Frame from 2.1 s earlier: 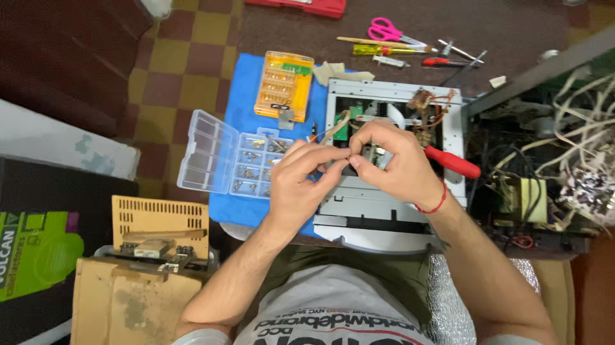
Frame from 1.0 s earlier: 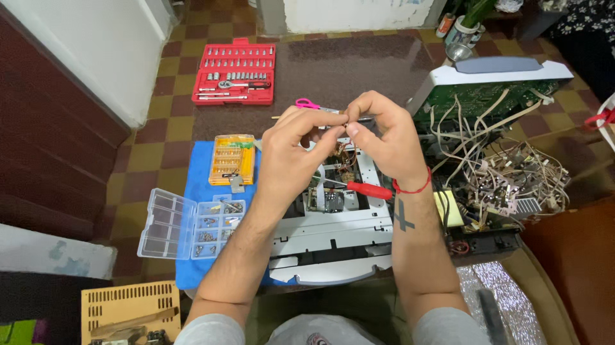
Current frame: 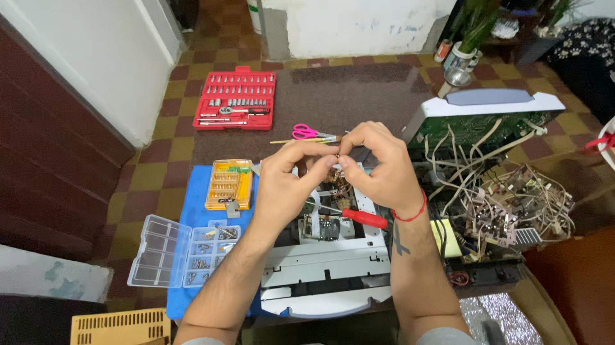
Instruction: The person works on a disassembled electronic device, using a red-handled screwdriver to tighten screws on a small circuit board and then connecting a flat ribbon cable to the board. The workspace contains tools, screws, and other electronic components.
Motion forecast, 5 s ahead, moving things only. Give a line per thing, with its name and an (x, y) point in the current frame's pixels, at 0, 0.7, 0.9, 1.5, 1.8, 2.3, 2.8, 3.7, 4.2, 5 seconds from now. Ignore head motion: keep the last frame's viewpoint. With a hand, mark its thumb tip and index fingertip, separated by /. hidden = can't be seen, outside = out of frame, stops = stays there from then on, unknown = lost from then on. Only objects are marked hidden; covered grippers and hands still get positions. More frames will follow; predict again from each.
tiny metal screw: (338, 156) (335, 154) (335, 153) (336, 153) (338, 154) (339, 152) (333, 146) (326, 140) stops
left hand: (336, 158)/(336, 147) (331, 155)/(335, 144) (333, 152)/(336, 141) (329, 153)/(330, 141) (334, 148)/(334, 137) (333, 155)/(326, 143) (329, 151)/(330, 139) (322, 142)/(321, 132) (314, 137)/(317, 131) (317, 142)/(317, 136)
right hand: (340, 154)/(344, 157) (337, 152)/(341, 154) (337, 151)/(341, 153) (339, 151)/(343, 153) (337, 151)/(342, 152) (337, 147)/(343, 152) (334, 140)/(336, 138) (338, 136)/(331, 132) (327, 139)/(324, 136) (328, 142)/(329, 126)

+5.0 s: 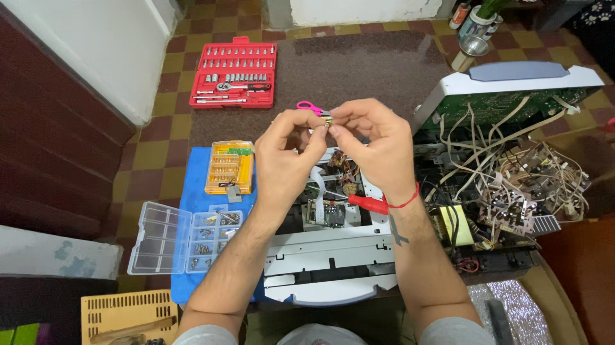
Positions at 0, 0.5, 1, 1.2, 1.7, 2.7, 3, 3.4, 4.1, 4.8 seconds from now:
left hand: (320, 129)/(321, 122) (318, 125)/(324, 122) (325, 123)/(334, 122) (323, 122)/(330, 119) (323, 126)/(327, 121) (328, 134)/(328, 123) (327, 133)/(323, 123) (321, 130)/(318, 121) (315, 129)/(314, 125) (303, 130)/(302, 128)
right hand: (333, 128)/(334, 111) (334, 124)/(331, 117) (336, 130)/(334, 121) (337, 128)/(335, 121) (334, 124)/(332, 115) (335, 127)/(335, 120) (334, 127)/(331, 122) (332, 128)/(327, 122) (340, 126)/(333, 114) (333, 149)/(322, 136)

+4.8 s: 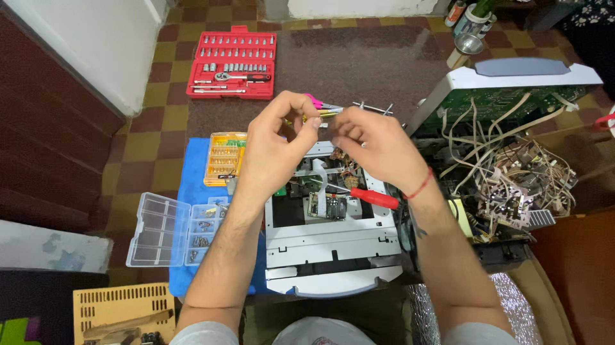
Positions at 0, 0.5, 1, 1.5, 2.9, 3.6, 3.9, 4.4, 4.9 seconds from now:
small brown circuit board with wires: (339, 153) (339, 153) (339, 153) (339, 153) (337, 149) (334, 153) (336, 143) (351, 136) (353, 136)
left hand: (314, 121)/(313, 119) (297, 116)/(298, 110) (300, 116)/(302, 110) (311, 126)/(316, 118) (332, 149)/(335, 137) (335, 163)/(337, 139) (331, 157)/(336, 132) (343, 146)/(354, 125) (346, 147)/(352, 129)
right hand: (341, 142)/(330, 128) (303, 142)/(309, 146) (307, 144)/(318, 143) (339, 136)/(336, 129) (350, 148)/(346, 141) (347, 149)/(341, 143) (345, 149)/(342, 144) (352, 142)/(348, 139) (353, 143)/(353, 137)

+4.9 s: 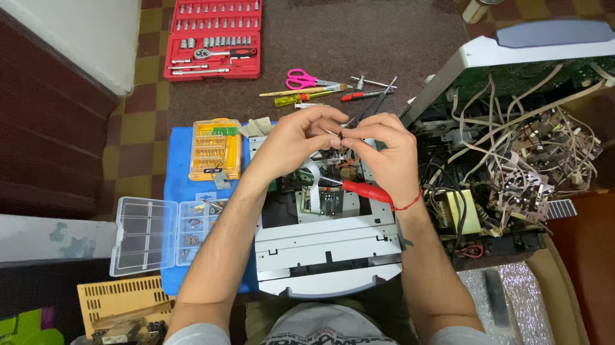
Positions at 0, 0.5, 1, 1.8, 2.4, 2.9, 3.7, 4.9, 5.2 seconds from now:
small brown circuit board with wires: (347, 127) (343, 123) (341, 130) (341, 140) (341, 134) stops
tiny metal screw: (341, 137) (352, 129) (350, 129) (346, 135) (350, 133) (350, 135) (341, 142) (345, 137) (345, 137)
left hand: (338, 142)/(345, 120) (330, 134)/(336, 114) (327, 127)/(340, 116) (334, 135)/(340, 133) (337, 146)/(342, 119) (332, 145)/(339, 129) (334, 151)/(338, 127) (335, 150)/(339, 133) (334, 149)/(338, 133)
right hand: (346, 138)/(346, 131) (356, 129)/(359, 122) (352, 132)/(355, 124) (349, 135)/(349, 128) (353, 133)/(354, 127) (352, 136)/(353, 129) (344, 142)/(345, 138) (351, 136)/(345, 129) (349, 140)/(347, 133)

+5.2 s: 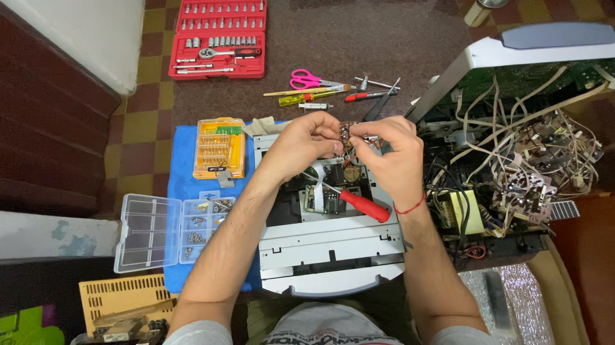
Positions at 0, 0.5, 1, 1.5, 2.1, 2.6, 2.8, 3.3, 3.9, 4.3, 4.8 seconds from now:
right hand: (354, 139)/(352, 132) (354, 136)/(350, 132) (355, 136)/(352, 133) (356, 132)/(359, 131) (355, 133)/(357, 130) (357, 129)/(353, 134) (361, 130)/(353, 133) (357, 134)/(355, 132) (359, 133)/(358, 132) (358, 132)/(357, 130) (358, 127)/(355, 123)

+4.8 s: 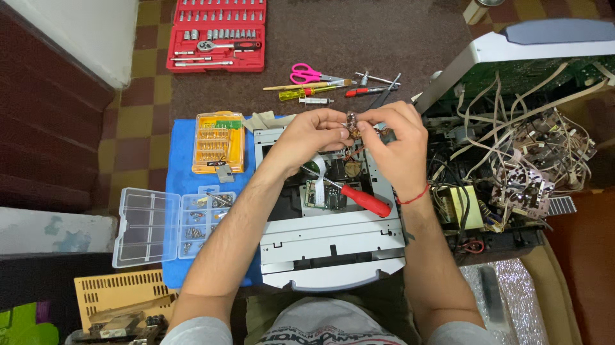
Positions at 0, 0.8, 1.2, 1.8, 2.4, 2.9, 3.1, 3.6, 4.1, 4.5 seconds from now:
red-handled screwdriver: (354, 194) (354, 194) (353, 194) (382, 173) (414, 171) (401, 164) (402, 164) (399, 156) (403, 151) (405, 150)
left hand: (347, 136)/(349, 120) (348, 134)/(351, 110) (345, 134)/(349, 107) (345, 133)/(347, 109) (345, 133)/(345, 109) (346, 134)/(343, 111) (345, 135)/(343, 110) (346, 135)/(350, 110) (342, 137)/(353, 112) (341, 135)/(352, 119)
right hand: (362, 121)/(359, 117) (348, 172)/(352, 169) (352, 200)/(353, 186) (376, 180)/(392, 163) (408, 175)/(438, 172) (392, 167)/(422, 165) (394, 167)/(423, 163) (391, 159)/(420, 154) (402, 154)/(429, 148) (405, 152)/(431, 145)

